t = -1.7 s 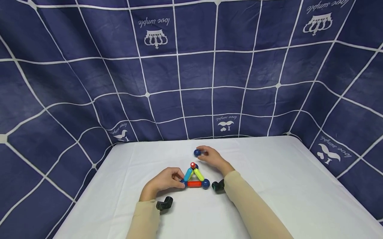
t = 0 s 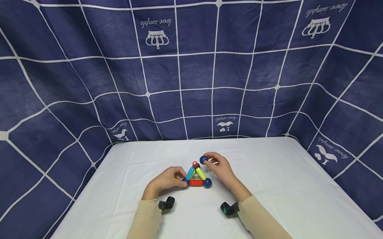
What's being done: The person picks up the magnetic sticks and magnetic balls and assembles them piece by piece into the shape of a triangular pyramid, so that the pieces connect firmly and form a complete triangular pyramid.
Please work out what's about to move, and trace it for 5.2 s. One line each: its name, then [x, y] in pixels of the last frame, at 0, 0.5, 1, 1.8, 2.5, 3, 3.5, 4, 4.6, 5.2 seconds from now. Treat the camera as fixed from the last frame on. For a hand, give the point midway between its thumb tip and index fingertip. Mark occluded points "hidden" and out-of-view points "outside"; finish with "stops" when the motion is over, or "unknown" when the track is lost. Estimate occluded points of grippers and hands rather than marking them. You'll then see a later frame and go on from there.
colorful magnetic stick pyramid frame: [196, 175] [203, 175] [205, 176] stops
left hand: [184, 184] [191, 184] [194, 184] [195, 180] [203, 168] [203, 166] [204, 167] [204, 168] [203, 168] [195, 181]
right hand: [202, 160] [203, 162] [203, 164] [204, 165] [207, 175] [207, 175] [207, 174] [205, 171] [208, 174] [214, 182]

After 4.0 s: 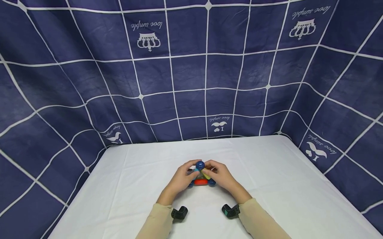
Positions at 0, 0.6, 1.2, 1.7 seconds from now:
left hand: [198, 168] [197, 169] [190, 181] [192, 181]
right hand: [200, 171] [202, 174] [209, 182] [212, 177]

